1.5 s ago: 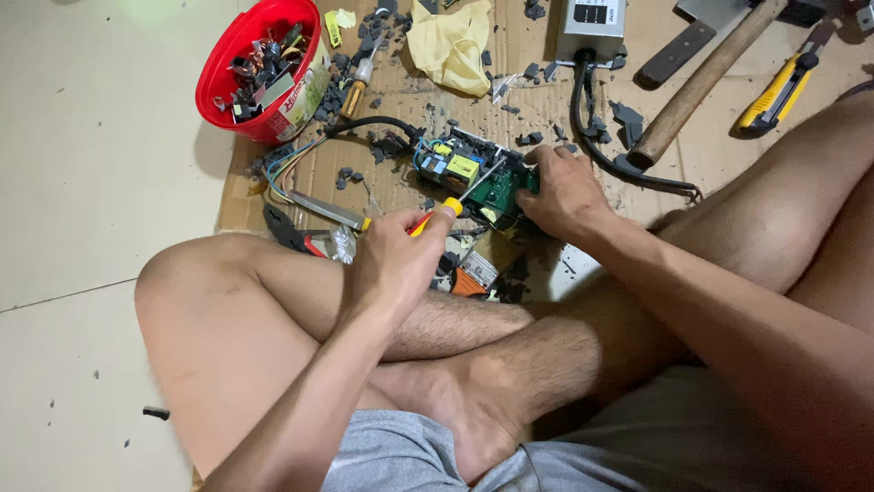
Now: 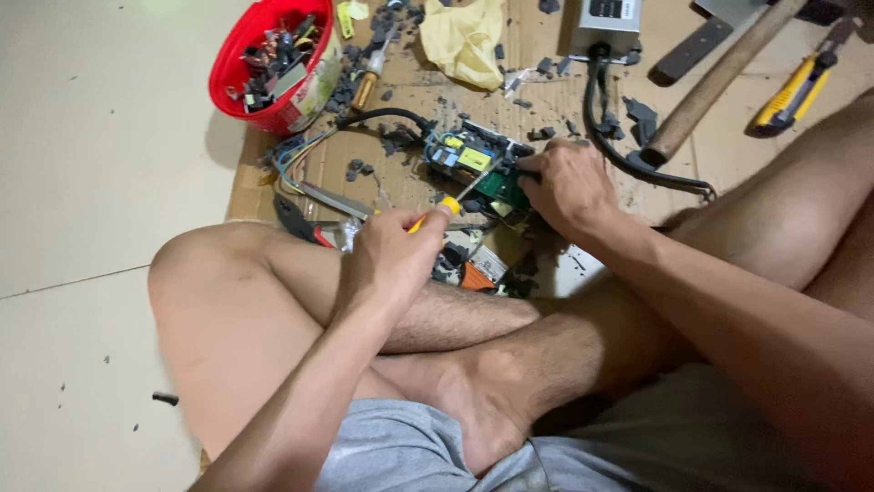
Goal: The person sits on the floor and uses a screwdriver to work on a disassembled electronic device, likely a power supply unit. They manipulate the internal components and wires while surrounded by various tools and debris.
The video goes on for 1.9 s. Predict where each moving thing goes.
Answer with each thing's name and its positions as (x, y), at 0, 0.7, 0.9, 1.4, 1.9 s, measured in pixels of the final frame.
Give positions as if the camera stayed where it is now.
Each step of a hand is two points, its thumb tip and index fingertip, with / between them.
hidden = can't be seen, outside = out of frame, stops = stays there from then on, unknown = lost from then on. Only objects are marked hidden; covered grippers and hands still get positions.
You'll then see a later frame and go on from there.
yellow and red screwdriver: (445, 208) (443, 207) (432, 199) (418, 197) (435, 200)
left hand: (445, 212)/(442, 238) (441, 208)/(438, 246) (430, 202)/(431, 234) (411, 198)/(422, 239) (434, 209)/(432, 239)
right hand: (524, 176)/(528, 170) (525, 159)/(531, 152) (502, 130)/(501, 127) outside (495, 203)/(528, 149)

